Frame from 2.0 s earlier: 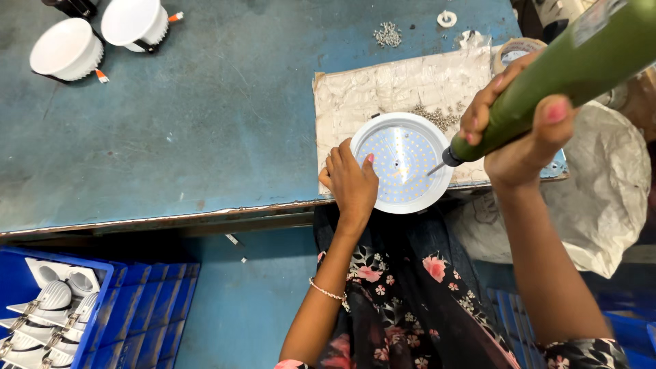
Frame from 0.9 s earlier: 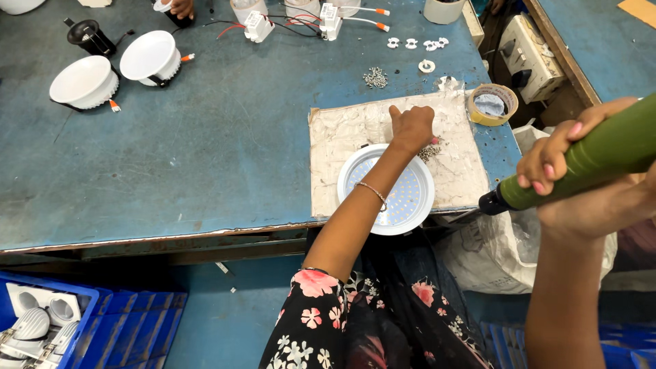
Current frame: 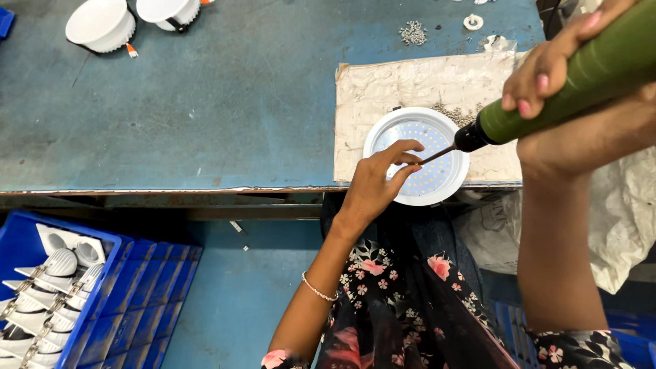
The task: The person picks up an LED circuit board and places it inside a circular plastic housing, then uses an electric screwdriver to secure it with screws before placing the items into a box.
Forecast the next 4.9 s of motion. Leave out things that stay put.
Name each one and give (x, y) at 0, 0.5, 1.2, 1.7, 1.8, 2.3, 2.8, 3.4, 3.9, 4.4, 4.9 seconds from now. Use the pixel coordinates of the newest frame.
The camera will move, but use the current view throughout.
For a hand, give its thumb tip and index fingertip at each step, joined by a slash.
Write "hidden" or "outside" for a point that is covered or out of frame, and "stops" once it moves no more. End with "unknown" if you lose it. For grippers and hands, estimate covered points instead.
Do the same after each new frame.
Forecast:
green electric screwdriver: (569, 80) (555, 84) (557, 102) (540, 124) (533, 124) (514, 117) (502, 128) (498, 113) (609, 111) outside (653, 128)
small metal screw: (419, 164) (415, 164) (416, 170) (412, 181) (408, 179) (394, 177) (388, 176) (384, 177) hidden hidden hidden
left hand: (418, 169)/(418, 146) (414, 168)/(410, 143) (383, 157)/(355, 146) (398, 151)/(376, 139) (399, 152)/(379, 142) (398, 151)/(379, 140) (398, 150)/(380, 141) (396, 147)/(376, 137) (398, 127)/(372, 104) (483, 114)/(480, 106) (456, 126)/(455, 122)
right hand: outside/(569, 74) outside/(558, 73) outside/(572, 79) (631, 142)/(551, 110) (625, 140)/(542, 112) (582, 145)/(500, 118) (562, 158)/(488, 123) (509, 141)/(460, 116) outside/(635, 78) outside outside

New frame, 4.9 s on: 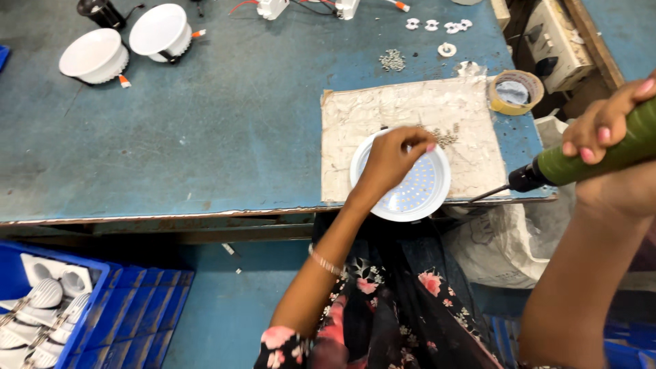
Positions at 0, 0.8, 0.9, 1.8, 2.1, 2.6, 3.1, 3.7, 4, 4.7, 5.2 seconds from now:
green electric screwdriver: (600, 149) (528, 123) (527, 122) (482, 48) (453, 48) (442, 47) (421, 47) (410, 46) (484, 42) (515, 46) (509, 50)
small metal screw: (435, 144) (401, 197) (401, 196) (376, 156) (370, 151) (368, 149) (363, 152) (362, 154) hidden hidden hidden
left hand: (430, 147)/(429, 143) (401, 200)/(396, 172) (401, 199)/(393, 172) (366, 151)/(349, 148) (367, 150)/(362, 161) (366, 148)/(360, 165) (367, 150)/(361, 166) (367, 150)/(359, 166) (367, 151)/(360, 167) (366, 153)/(359, 167) (374, 154)/(362, 168)
right hand: outside/(609, 126) (622, 150)/(530, 115) (621, 148)/(529, 114) (495, 60)/(453, 61) (457, 55)/(430, 62) (446, 53)/(423, 62) (411, 66)/(394, 73) (396, 66)/(382, 73) (501, 55)/(456, 57) (533, 48)/(494, 57) (456, 55)/(483, 61)

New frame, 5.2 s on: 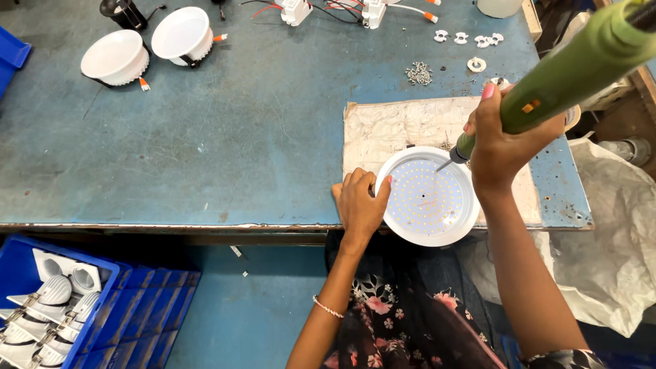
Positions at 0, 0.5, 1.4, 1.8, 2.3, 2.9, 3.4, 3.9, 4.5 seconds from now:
green electric screwdriver: (548, 87) (543, 75) (590, 164) (584, 166) (582, 170) (570, 175) (539, 172) (527, 180) (508, 170)
right hand: (489, 89)/(517, 96) (488, 83)/(518, 80) (550, 147)/(570, 146) (547, 147)/(581, 146) (518, 159)/(548, 159) (515, 170)/(546, 158) (471, 170)/(489, 170) (462, 168)/(472, 182) (443, 168)/(458, 176)

